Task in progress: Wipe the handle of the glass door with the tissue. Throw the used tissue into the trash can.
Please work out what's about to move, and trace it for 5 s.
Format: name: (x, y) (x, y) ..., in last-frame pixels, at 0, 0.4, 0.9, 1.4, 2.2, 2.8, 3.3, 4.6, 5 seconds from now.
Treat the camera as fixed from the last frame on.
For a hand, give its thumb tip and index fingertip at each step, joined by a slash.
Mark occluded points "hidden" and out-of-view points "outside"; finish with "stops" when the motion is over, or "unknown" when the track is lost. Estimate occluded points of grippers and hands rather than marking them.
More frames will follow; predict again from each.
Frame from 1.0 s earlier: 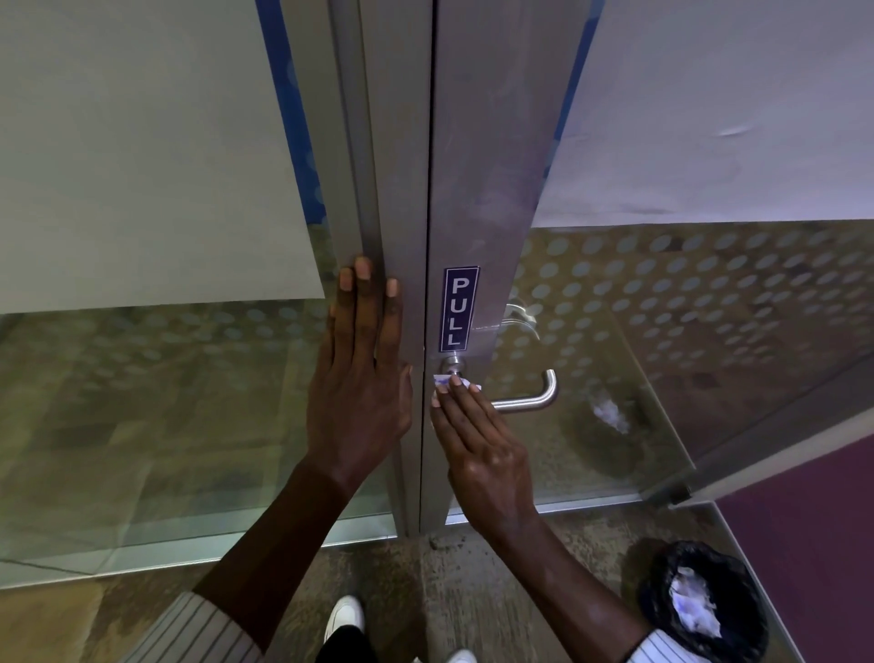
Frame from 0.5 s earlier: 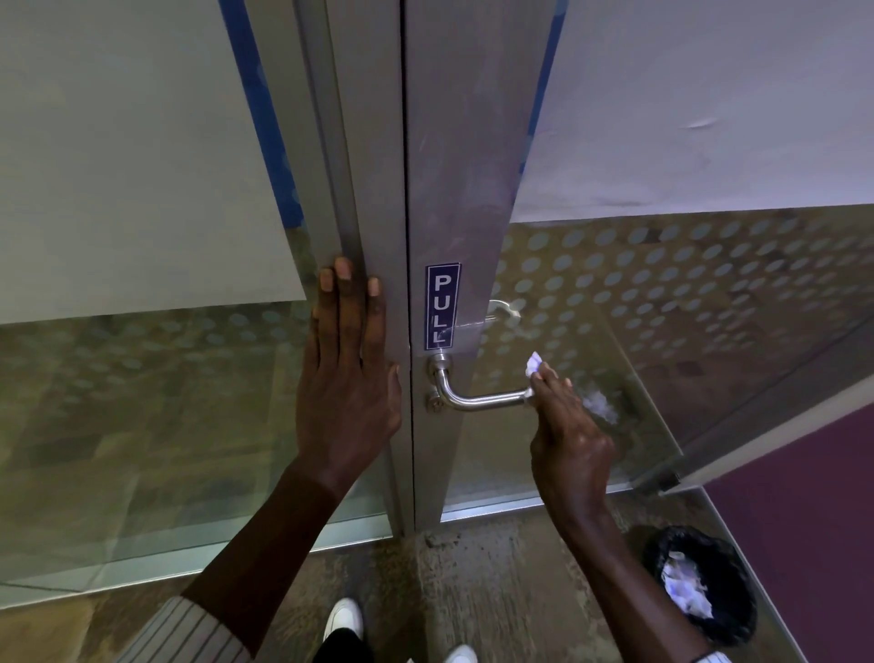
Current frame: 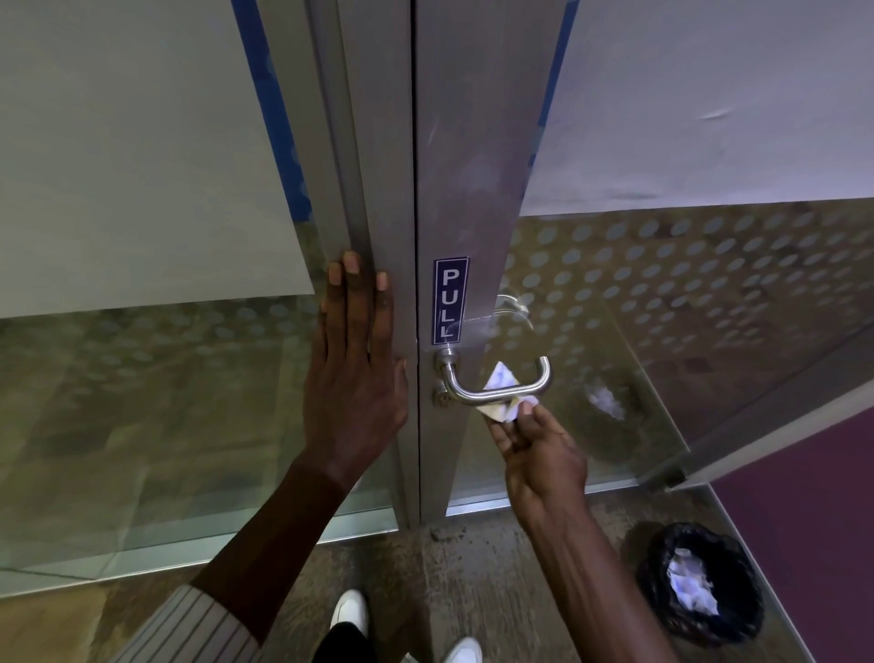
small white tissue: (504, 392) (440, 394) (516, 400) (536, 355) (479, 379) (542, 365) (581, 475) (715, 628) (780, 638)
left hand: (393, 351)/(362, 274) (393, 351)/(365, 274) (397, 350)/(367, 274) (397, 351)/(367, 274) (395, 352)/(364, 272) (404, 354)/(364, 273) (556, 439)/(534, 381) (694, 611)/(702, 600) (762, 628)/(764, 616)
right hand: (516, 409)/(512, 395) (449, 421)/(445, 393) (521, 412)/(533, 398) (544, 412)/(540, 364) (497, 417)/(463, 394) (559, 405)/(551, 367) (604, 485)/(595, 468) (720, 646)/(754, 642) (790, 660)/(807, 656)

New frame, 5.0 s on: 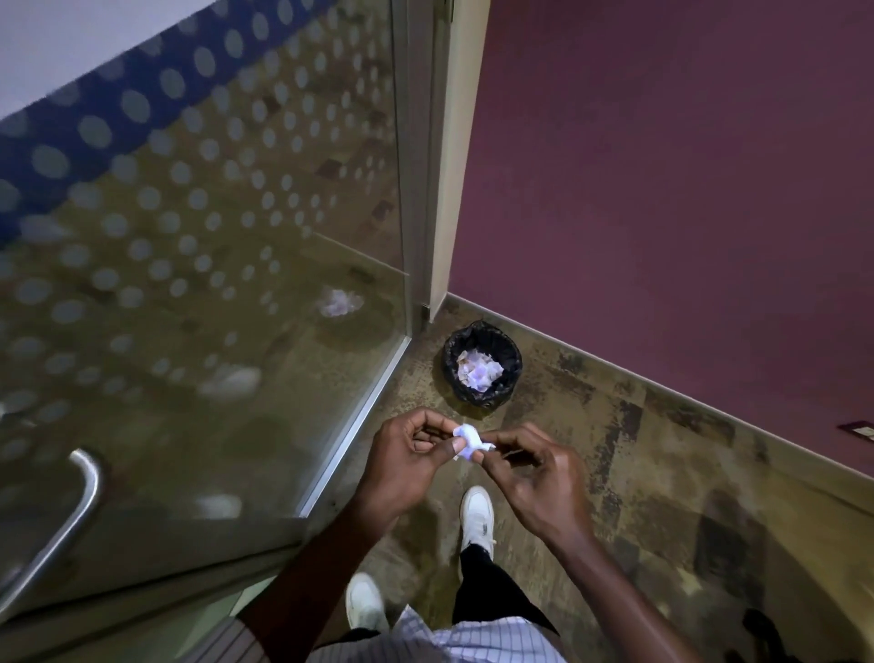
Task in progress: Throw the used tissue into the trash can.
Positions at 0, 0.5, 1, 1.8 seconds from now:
small white tissue: (470, 440) (520, 368) (512, 342) (487, 349)
left hand: (460, 443)/(456, 435) (487, 377)/(487, 375) (448, 367)/(444, 373) (449, 393)/(442, 392)
right hand: (478, 454)/(483, 442) (534, 369)/(538, 368) (522, 342)/(523, 342) (504, 365)/(505, 368)

